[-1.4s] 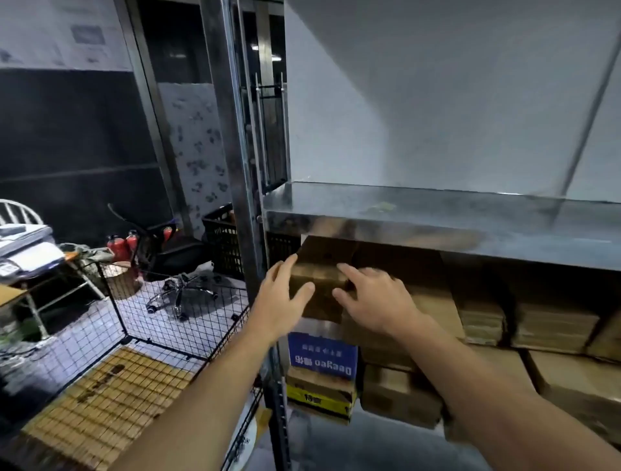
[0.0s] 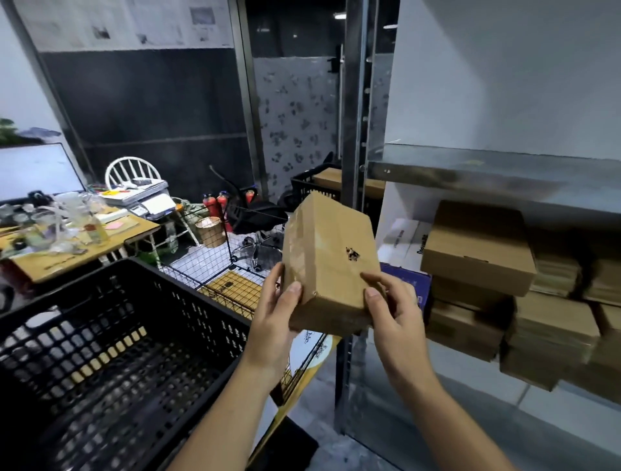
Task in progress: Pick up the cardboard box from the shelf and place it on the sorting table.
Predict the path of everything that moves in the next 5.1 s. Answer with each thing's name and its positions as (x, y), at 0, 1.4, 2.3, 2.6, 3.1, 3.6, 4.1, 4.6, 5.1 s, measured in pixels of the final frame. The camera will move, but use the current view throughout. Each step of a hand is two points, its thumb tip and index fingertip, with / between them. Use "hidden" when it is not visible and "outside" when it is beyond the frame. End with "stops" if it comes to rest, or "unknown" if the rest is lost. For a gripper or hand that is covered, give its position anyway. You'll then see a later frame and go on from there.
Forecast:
small cardboard box with pale green note: (330, 260) (196, 240) (187, 264) (189, 281) (183, 290) (182, 290) (194, 278) (194, 278) hidden
left hand: (303, 283)/(288, 260) (205, 275)/(179, 250) (175, 265)/(153, 259) (175, 265)/(154, 258) (176, 263)/(157, 258) (173, 265)/(155, 258) (187, 256)/(175, 249) (291, 236)/(287, 217) (431, 239)/(426, 221)
right hand: (368, 287)/(361, 272) (223, 253)/(242, 229) (197, 280)/(200, 267) (200, 290)/(202, 277) (194, 295)/(198, 289) (191, 287)/(200, 283) (226, 271)/(233, 262) (323, 254)/(331, 236) (487, 251)/(503, 236)

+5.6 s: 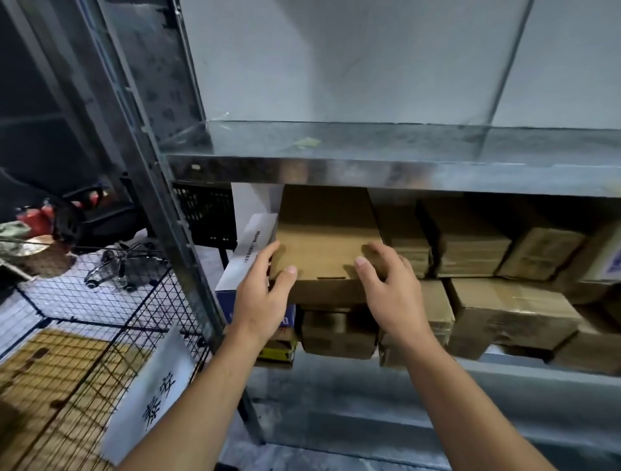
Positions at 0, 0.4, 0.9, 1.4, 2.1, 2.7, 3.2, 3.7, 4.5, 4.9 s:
flat cardboard box with blue note: (326, 243) (311, 274) (257, 361) (251, 416) (197, 430) outside outside outside (21, 353) (22, 351)
left hand: (293, 264)/(284, 242) (260, 315)/(242, 275) outside/(184, 392) outside/(229, 435) outside/(144, 425) outside outside outside outside outside
right hand: (359, 257)/(368, 240) (362, 313)/(367, 282) (299, 441)/(313, 377) outside/(293, 402) outside/(276, 441) (90, 452)/(168, 349) outside/(30, 253) (11, 301)/(14, 268) (61, 327)/(58, 313) (23, 399)/(10, 369)

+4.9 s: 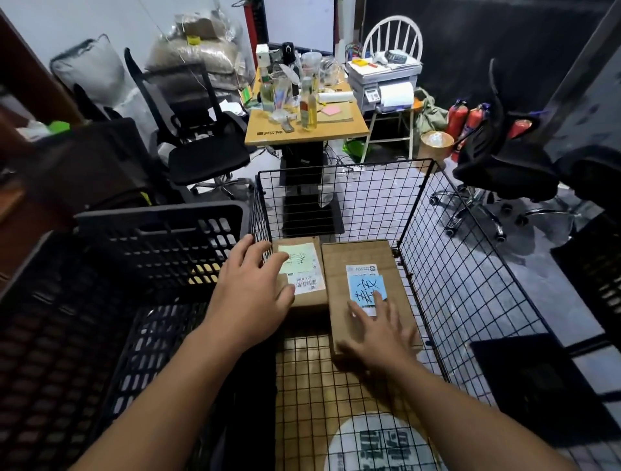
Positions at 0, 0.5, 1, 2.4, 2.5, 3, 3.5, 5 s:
right hand: (334, 337)/(351, 295) (332, 341)/(349, 299) (374, 304)/(391, 282) unknown

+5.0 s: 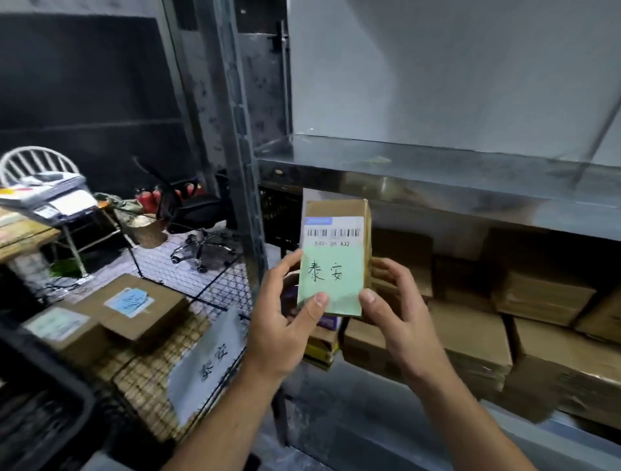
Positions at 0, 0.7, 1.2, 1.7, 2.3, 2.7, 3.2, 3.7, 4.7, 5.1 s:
narrow cardboard box with green note: (335, 256) (100, 246) (78, 303) (94, 347) (103, 342) (92, 345) (102, 341) stops
left hand: (324, 294)/(302, 254) (58, 283)/(53, 254) (3, 302)/outside (6, 297)/outside (19, 294)/outside (17, 301)/outside (22, 284)/outside (101, 283)/(94, 258) (510, 286)/(505, 249) (529, 289)/(523, 259)
right hand: (360, 297)/(370, 259) (110, 261)/(132, 225) (84, 303)/(87, 287) (105, 347)/(97, 337) (113, 333)/(90, 335) (103, 335)/(90, 324) (96, 286)/(98, 274) (149, 275)/(163, 255) (551, 299)/(574, 267) (579, 303)/(598, 271)

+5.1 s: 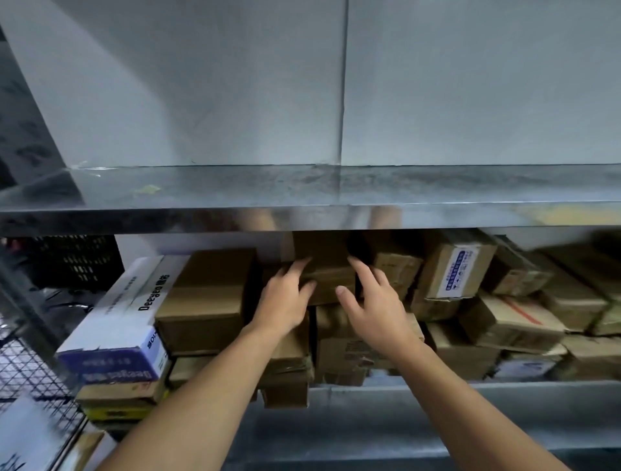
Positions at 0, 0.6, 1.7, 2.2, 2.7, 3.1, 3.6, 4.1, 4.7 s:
taped cardboard box with green note and red-marked label: (325, 266) (315, 282) (309, 303) (259, 323) (60, 357) outside outside outside outside
left hand: (315, 280)/(309, 254) (284, 300)/(271, 266) (275, 329)/(261, 296) (240, 349)/(217, 312) (29, 412)/outside outside outside outside outside
right hand: (338, 284)/(350, 253) (339, 289)/(351, 259) (336, 324)/(347, 293) (298, 324)/(298, 296) (87, 383)/(124, 319) outside outside outside outside

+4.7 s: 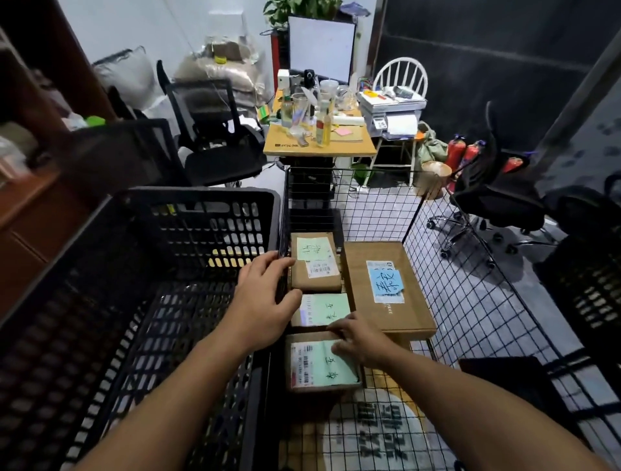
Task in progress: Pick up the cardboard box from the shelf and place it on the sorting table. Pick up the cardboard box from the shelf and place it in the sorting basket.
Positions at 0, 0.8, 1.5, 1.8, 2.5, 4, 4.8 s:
left hand: (300, 289)/(293, 256) (299, 290)/(291, 256) (302, 288)/(299, 254) (297, 354)/(312, 300) unknown
right hand: (332, 343)/(327, 324) (324, 379)/(309, 326) (349, 329)/(362, 302) (361, 377)/(388, 334) unknown

